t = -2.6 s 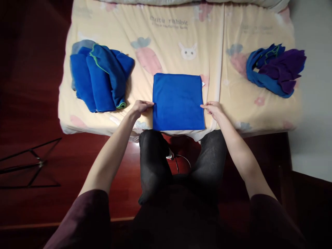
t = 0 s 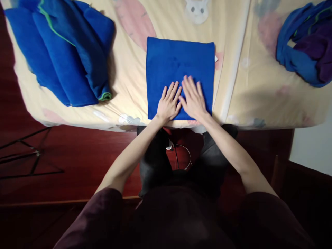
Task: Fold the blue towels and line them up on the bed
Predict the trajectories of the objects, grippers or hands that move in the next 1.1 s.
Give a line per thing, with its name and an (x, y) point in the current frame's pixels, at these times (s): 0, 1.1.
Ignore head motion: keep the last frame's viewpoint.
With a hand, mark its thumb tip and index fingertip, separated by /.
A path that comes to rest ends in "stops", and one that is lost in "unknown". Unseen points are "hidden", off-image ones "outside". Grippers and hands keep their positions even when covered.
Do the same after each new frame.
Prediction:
left hand: (179, 99)/(177, 83) (152, 131)/(150, 120)
right hand: (184, 94)/(187, 78) (211, 130)/(210, 123)

